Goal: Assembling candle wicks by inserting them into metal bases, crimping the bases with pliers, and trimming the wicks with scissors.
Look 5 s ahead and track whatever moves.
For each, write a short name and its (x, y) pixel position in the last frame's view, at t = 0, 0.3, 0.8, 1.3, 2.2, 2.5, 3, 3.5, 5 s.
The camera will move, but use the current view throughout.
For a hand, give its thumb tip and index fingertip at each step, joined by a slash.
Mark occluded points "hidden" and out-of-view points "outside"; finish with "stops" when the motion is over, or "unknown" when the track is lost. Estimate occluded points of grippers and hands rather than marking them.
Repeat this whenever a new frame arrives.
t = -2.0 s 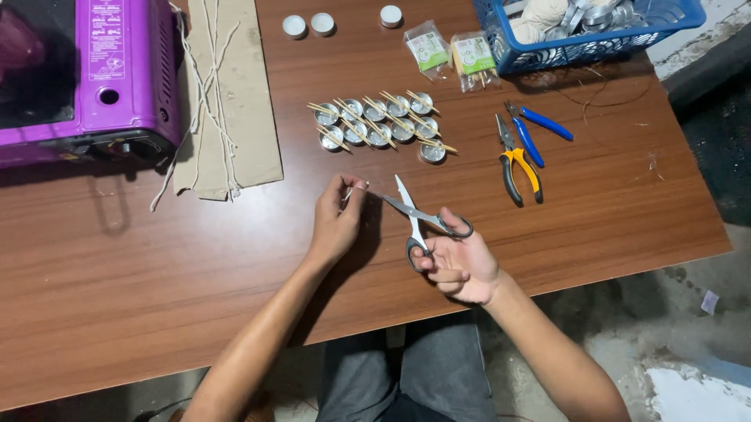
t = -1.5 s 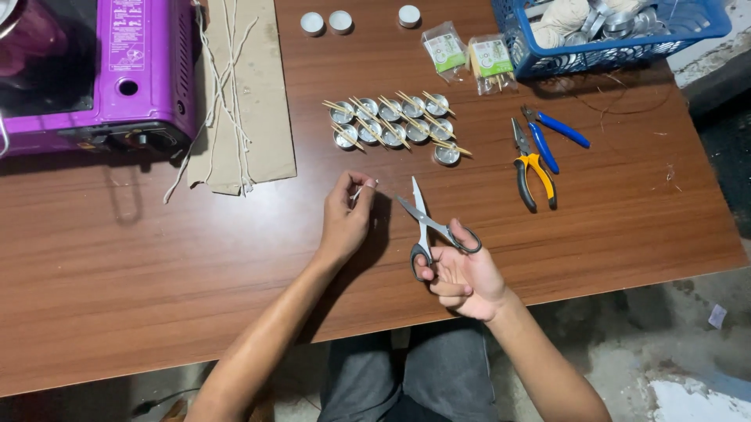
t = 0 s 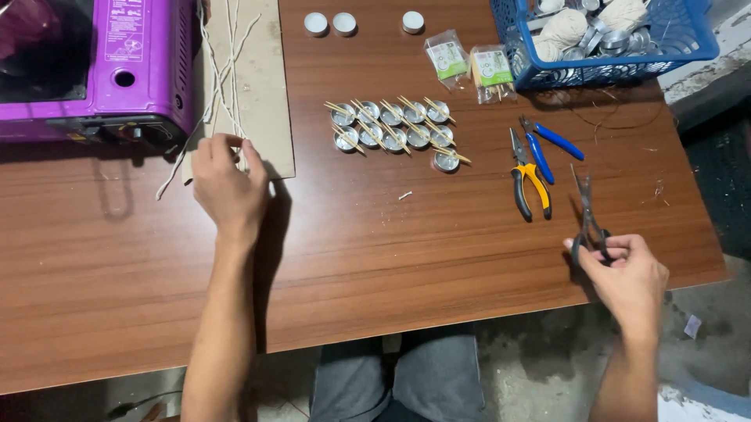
black-handled scissors: (586, 217) (584, 212) (573, 195) stops
long white wick string: (237, 152) (224, 155) hidden hidden hidden hidden (222, 171) stops
pair of wooden toothpicks: hidden hidden hidden hidden (499, 89) (497, 99) (433, 167) (389, 192) (395, 186)
left hand: (244, 146)/(235, 148) (227, 149)/(220, 149) (250, 144)/(245, 142) (265, 144)/(263, 142) (268, 146)/(266, 145) (269, 147)/(267, 145) (342, 169)/(344, 154) (368, 194)/(375, 181) (377, 198)/(384, 193)
right hand: (571, 244)/(604, 248) (578, 232)/(613, 232) (576, 206)/(602, 198) (503, 110)/(509, 106) (501, 97)/(503, 98) (504, 111)/(505, 113) (452, 180)/(454, 180) (407, 198)/(412, 197) (416, 183)/(408, 181)

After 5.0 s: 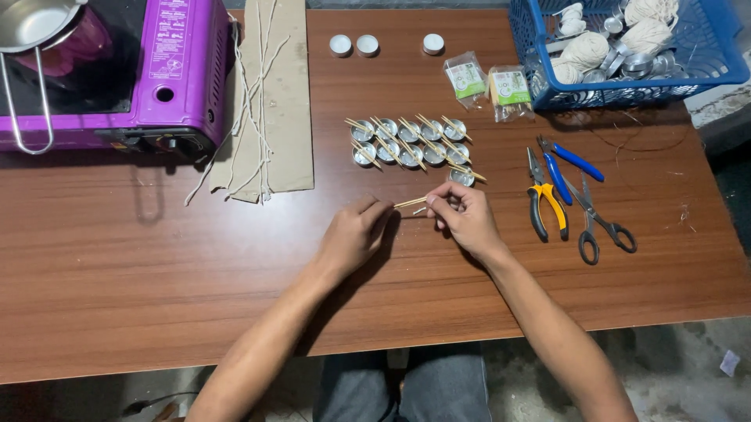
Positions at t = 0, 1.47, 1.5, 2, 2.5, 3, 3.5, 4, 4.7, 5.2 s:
right hand: (431, 200)/(424, 198) (432, 205)/(426, 195) (431, 205)/(424, 196) (429, 203)/(426, 198) (429, 212)/(428, 207) (431, 200)/(427, 195) (421, 211)/(416, 203) (417, 215)/(413, 208) (412, 220)/(406, 200) (422, 219)/(418, 185)

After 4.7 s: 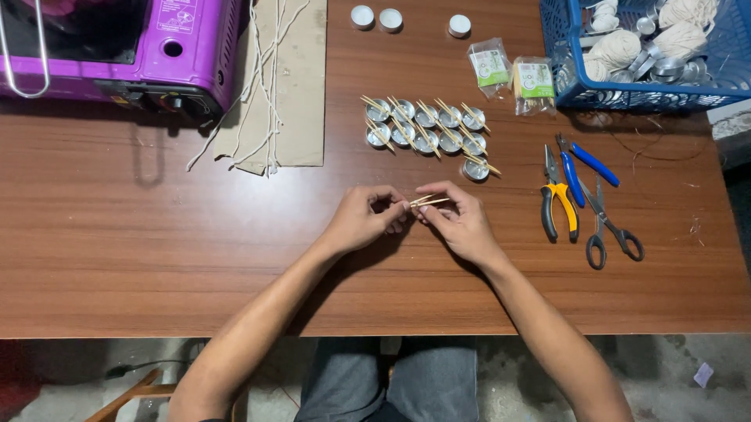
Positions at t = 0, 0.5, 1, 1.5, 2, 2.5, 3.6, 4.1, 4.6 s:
short white wick piece: (419, 204) (424, 198) (455, 193) (455, 195) hidden hidden (449, 183) (438, 192) (427, 206)
left hand: (406, 204)/(410, 210) (406, 204)/(410, 208) (402, 200)/(407, 205) (402, 202)/(404, 208) (405, 207)/(405, 211) (405, 206)/(407, 209) (399, 207)/(405, 204) (402, 207)/(411, 208) (404, 215)/(411, 226)
right hand: (421, 207)/(417, 186) (432, 207)/(431, 172) (464, 189)/(457, 192) (433, 204)/(460, 216) (430, 204)/(469, 217) (432, 202)/(474, 219) (455, 182)/(449, 182) (434, 197)/(432, 191) (422, 214)/(426, 206)

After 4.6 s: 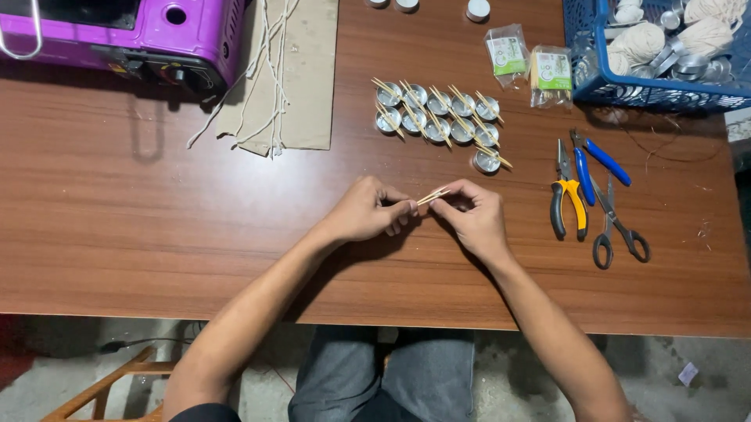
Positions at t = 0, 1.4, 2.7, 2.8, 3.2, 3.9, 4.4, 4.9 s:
short white wick piece: (435, 196) (425, 187) (424, 209) (424, 210) (424, 211) (430, 200) stops
pair of wooden toothpicks: (431, 197) (428, 189) (421, 210) (421, 211) (421, 212) (430, 201) stops
right hand: (430, 203)/(434, 196) (426, 195)/(448, 166) (426, 209)/(418, 204) (425, 212)/(419, 206) (427, 211)/(423, 210) (433, 201)/(429, 199) stops

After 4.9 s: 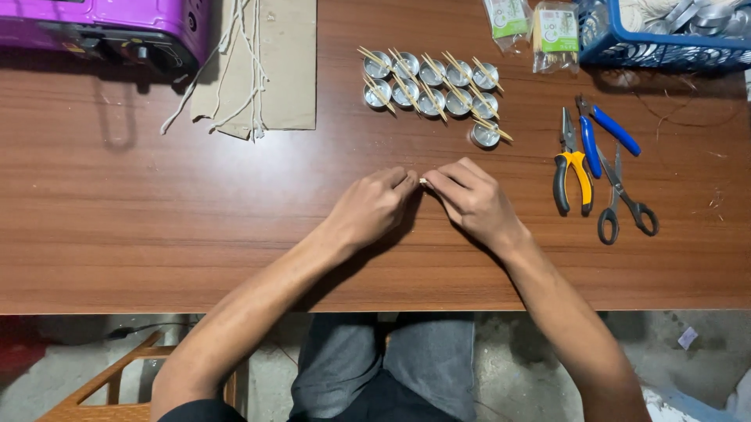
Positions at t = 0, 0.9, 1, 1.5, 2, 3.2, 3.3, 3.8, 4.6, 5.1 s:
short white wick piece: (422, 181) (423, 179) (423, 181) (422, 178) (418, 186) (420, 186) (420, 185) (414, 174) (405, 164) (406, 165)
pair of wooden toothpicks: (422, 182) (422, 180) (421, 182) (422, 178) (418, 186) (420, 186) (420, 185) (423, 175) (413, 164) (415, 164)
left hand: (404, 193)/(415, 182) (406, 193)/(412, 187) (404, 194)/(412, 188) (405, 192)/(413, 185) (409, 189)/(419, 189) (412, 195)/(416, 198) (413, 194)/(417, 197) (405, 184)/(412, 182) (397, 172)/(404, 172) (398, 173)/(407, 170)
right hand: (429, 181)/(425, 179) (428, 181)/(425, 178) (429, 182)/(426, 180) (429, 179)/(424, 177) (427, 185)/(418, 177) (426, 186)/(416, 185) (425, 185)/(417, 184) (428, 183)/(425, 164) (607, 106)/(608, 107) (618, 93)/(621, 93)

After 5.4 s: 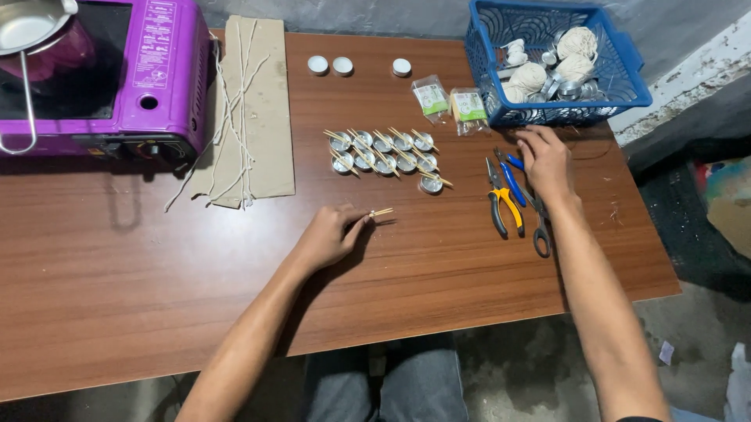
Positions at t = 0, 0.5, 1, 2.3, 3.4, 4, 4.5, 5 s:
right hand: (521, 139)/(518, 135) (544, 180)/(549, 171) (539, 175)/(529, 169) (445, 200)/(427, 201) (417, 198)/(407, 193) (392, 214)/(386, 206) (391, 214)/(383, 205) (388, 221)/(382, 212)

